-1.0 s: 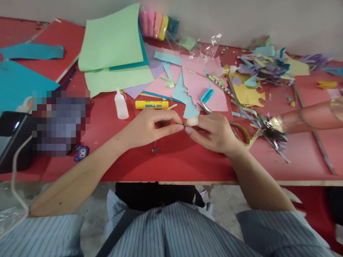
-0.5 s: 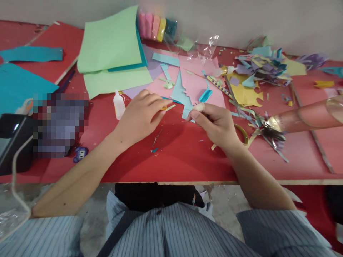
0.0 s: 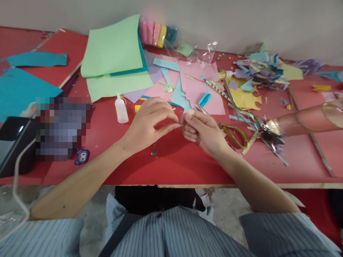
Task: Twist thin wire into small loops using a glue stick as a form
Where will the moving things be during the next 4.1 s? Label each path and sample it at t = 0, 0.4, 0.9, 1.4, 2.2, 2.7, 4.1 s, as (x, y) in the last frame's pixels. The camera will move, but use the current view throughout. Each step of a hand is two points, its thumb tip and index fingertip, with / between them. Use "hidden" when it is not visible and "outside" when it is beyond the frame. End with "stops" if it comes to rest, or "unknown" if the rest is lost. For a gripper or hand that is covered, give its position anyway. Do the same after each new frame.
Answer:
left hand: (181, 127)/(177, 124) (183, 125)/(176, 124) (180, 125)/(176, 125) (180, 127)/(175, 128) (178, 124)/(175, 126) (179, 127)/(174, 126) (176, 120)/(175, 128)
right hand: (186, 112)/(184, 124) (182, 119)/(185, 125) (180, 121)/(182, 127) (179, 125)/(184, 131) (183, 123)/(182, 128) (180, 122)/(182, 128) (190, 125)/(188, 130)

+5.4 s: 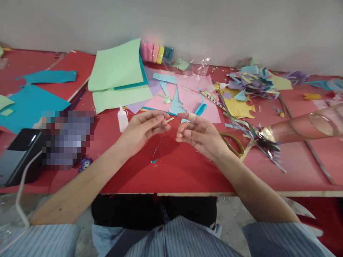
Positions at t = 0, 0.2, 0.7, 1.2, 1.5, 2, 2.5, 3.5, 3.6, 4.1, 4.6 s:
thin wire with loop: (172, 121) (174, 125) (172, 130) (172, 133) (172, 134) (172, 135) (173, 136) (173, 138) stops
left hand: (166, 117)/(167, 118) (172, 124)/(171, 125) (170, 127)/(172, 129) (170, 128)/(171, 131) (169, 129)/(170, 131) (170, 131)/(171, 133) (169, 133)/(170, 133) (169, 135)/(169, 137) stops
right hand: (184, 132)/(180, 118) (182, 127)/(179, 123) (180, 128)/(176, 124) (178, 130)/(174, 127) (176, 132)/(178, 132) (171, 135)/(175, 133) (175, 133)/(175, 136) (177, 135)/(177, 139) (178, 136)/(177, 139) (172, 136)/(175, 136) (173, 135)/(172, 135)

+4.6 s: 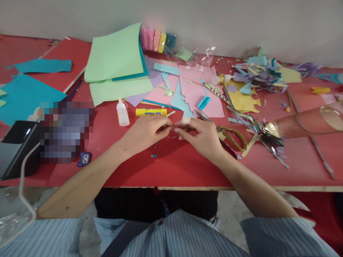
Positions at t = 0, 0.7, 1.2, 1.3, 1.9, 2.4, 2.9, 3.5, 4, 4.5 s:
thin wire with loop: (173, 132) (173, 131) (173, 131) (174, 131) (175, 130) (174, 130) (174, 129) (168, 123) (170, 122) (174, 126)
left hand: (170, 128)/(170, 130) (170, 127)/(169, 128) (172, 126)/(170, 128) (172, 126)/(171, 128) (173, 127)/(173, 131) (171, 126)/(172, 130) (170, 127)/(172, 130) (169, 115)/(169, 117) (168, 116)/(170, 118) (172, 123)/(172, 124)
right hand: (175, 129)/(173, 128) (175, 128)/(172, 127) (175, 128)/(175, 128) (176, 128)/(175, 129) (178, 127)/(177, 129) (177, 126)/(178, 128) (177, 126)/(177, 130) (171, 129)/(169, 133) (183, 115)/(185, 119) (177, 121)/(181, 128)

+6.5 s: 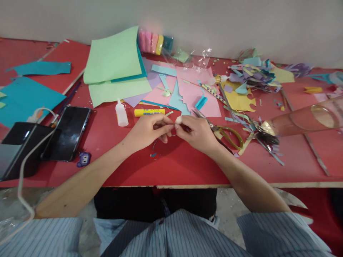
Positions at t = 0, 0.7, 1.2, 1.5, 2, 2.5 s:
thin wire with loop: (174, 130) (174, 130) (173, 130) (173, 130) (171, 120) (168, 127)
left hand: (175, 127)/(173, 129) (172, 131)/(173, 128) (168, 133)/(173, 127) (169, 131)/(172, 127) (168, 121)/(166, 117) (168, 129)/(166, 127)
right hand: (178, 126)/(181, 132) (178, 126)/(181, 132) (178, 127)/(182, 132) (178, 127)/(183, 131) (179, 119)/(180, 120) (170, 127)/(172, 129)

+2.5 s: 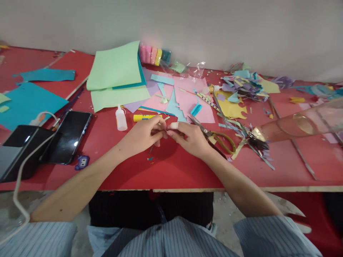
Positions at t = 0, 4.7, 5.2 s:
thin wire with loop: (165, 131) (145, 131) (145, 131)
right hand: (167, 132)/(169, 134) (176, 126)/(175, 131) (183, 121)/(181, 126)

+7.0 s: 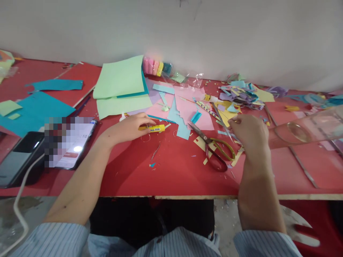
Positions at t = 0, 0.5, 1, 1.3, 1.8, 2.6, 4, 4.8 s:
yellow glue stick: (152, 129) (159, 122) (161, 131) (167, 132) (166, 120) (170, 117) (170, 115) (171, 114)
thin wire strand: hidden hidden (241, 125) (219, 120) (155, 113) (171, 126) stops
left hand: (155, 128)/(156, 125) (153, 125)/(156, 121) (162, 136)/(167, 129) (171, 133)/(173, 129) (166, 114)/(171, 115) (172, 119)/(172, 116) (167, 123)/(175, 108) (165, 123)/(173, 109)

